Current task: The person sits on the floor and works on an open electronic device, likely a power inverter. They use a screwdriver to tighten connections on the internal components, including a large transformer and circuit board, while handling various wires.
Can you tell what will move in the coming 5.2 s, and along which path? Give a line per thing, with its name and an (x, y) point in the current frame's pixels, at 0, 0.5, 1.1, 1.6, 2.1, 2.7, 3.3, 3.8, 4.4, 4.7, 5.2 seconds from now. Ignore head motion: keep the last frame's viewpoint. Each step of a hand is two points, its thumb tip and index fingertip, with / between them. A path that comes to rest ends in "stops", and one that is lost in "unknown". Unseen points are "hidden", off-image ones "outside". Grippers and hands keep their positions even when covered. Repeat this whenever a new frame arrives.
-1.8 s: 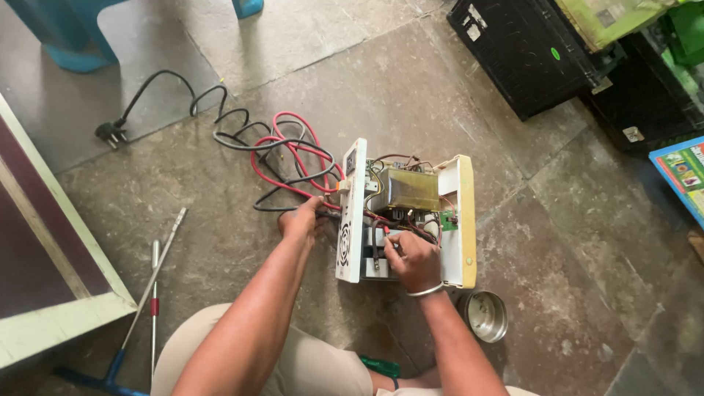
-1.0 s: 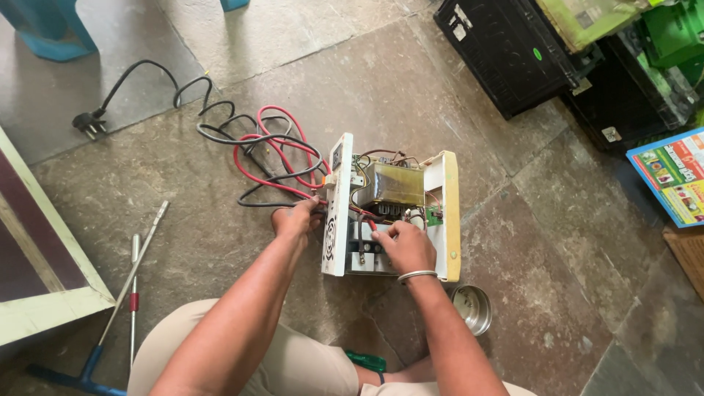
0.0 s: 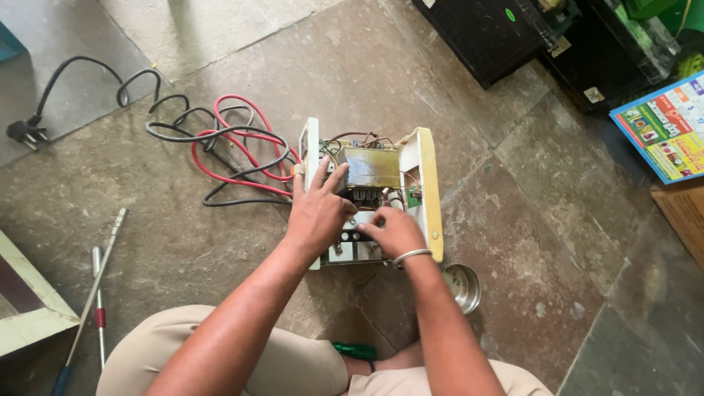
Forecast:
left hand: (349, 216)/(356, 213) (351, 214)/(352, 208) (344, 214)/(353, 210) (349, 215)/(353, 207) (348, 208)/(352, 209) (345, 198)/(350, 191) (345, 218)/(340, 199) (344, 214)/(338, 196) (347, 201)/(336, 199) (348, 219)/(338, 202) (351, 217)/(337, 198)
right hand: (362, 227)/(374, 226) (369, 218)/(368, 220) (364, 219)/(365, 211) (362, 216)/(364, 210) (364, 220)/(363, 213) (365, 218)/(364, 214) (360, 219)/(361, 214) (360, 218)/(361, 214) (360, 221)/(359, 214) (364, 220)/(356, 212) (364, 220)/(367, 213)

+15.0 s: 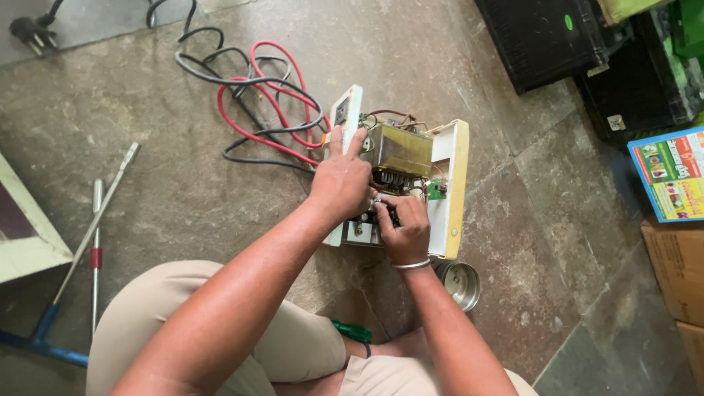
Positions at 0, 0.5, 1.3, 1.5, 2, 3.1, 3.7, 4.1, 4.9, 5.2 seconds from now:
left hand: (370, 197)/(360, 182) (376, 189)/(365, 180) (369, 153)/(360, 144) (361, 139)/(352, 131) (363, 137)/(355, 133) (385, 196)/(388, 187) (382, 192)/(384, 174) (392, 207)/(404, 192) (392, 184)/(395, 176) (404, 195)/(408, 187)
right hand: (377, 204)/(385, 201) (385, 207)/(389, 204) (375, 208)/(382, 208) (381, 210)/(390, 207) (374, 205)/(383, 208) (410, 218)/(409, 207) (406, 224)/(406, 218) (408, 219)/(412, 209) (444, 194)/(439, 184) (413, 204)/(410, 197)

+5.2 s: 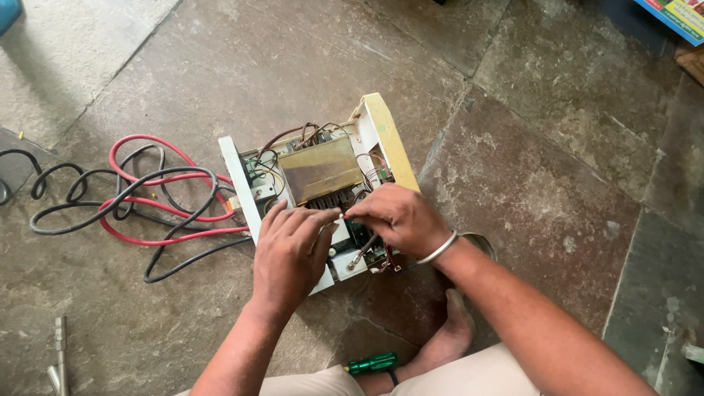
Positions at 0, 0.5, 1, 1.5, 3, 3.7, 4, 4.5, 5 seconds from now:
thin yellow and black wire: (340, 213) (343, 214) (341, 212) (344, 217) (329, 226) stops
left hand: (334, 225)/(333, 214) (341, 241)/(339, 226) (350, 233)/(344, 214) (333, 217)/(329, 208) (265, 188)/(252, 176) (241, 203)/(198, 194) (212, 216)/(182, 209) (189, 206)/(167, 188) (170, 205)/(151, 188)
right hand: (359, 219)/(352, 213) (375, 207)/(369, 208) (373, 208)/(360, 211) (372, 221)/(360, 213) (372, 219)/(361, 206) (364, 228)/(369, 217) (364, 229)/(367, 214) (363, 233)/(368, 220) (357, 227)/(360, 219)

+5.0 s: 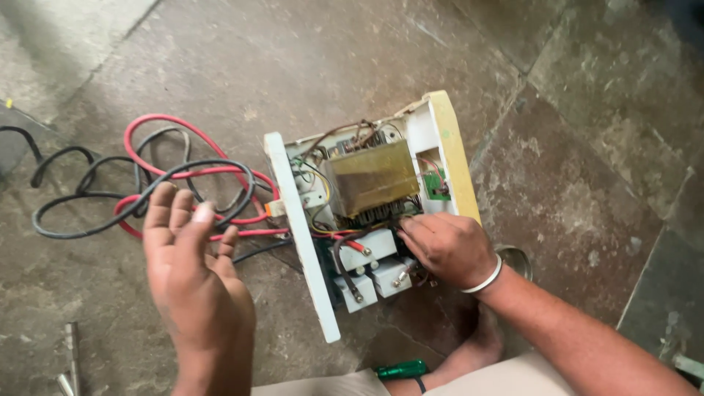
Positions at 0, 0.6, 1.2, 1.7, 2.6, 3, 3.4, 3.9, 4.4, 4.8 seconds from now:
wire with white connector: hidden hidden (416, 239) (420, 240) (400, 226) (403, 250) (405, 237) (417, 249) (405, 215) (404, 243)
left hand: (200, 215)/(168, 184) (230, 212)/(212, 183) (281, 224)/(268, 220) (295, 239)/(283, 232) (282, 262)/(267, 260) (281, 268)/(267, 263) (274, 247)/(259, 250) (273, 219)/(268, 207) (301, 225)/(295, 206) (358, 269)/(359, 241)
right hand: (402, 236)/(405, 227) (407, 246)/(414, 237) (426, 251)/(432, 240) (427, 258)/(432, 241) (412, 248)/(415, 233) (420, 263)/(417, 257) (423, 258)/(426, 251) (433, 264)/(437, 257) (415, 240)/(416, 221) (414, 254)/(417, 244)

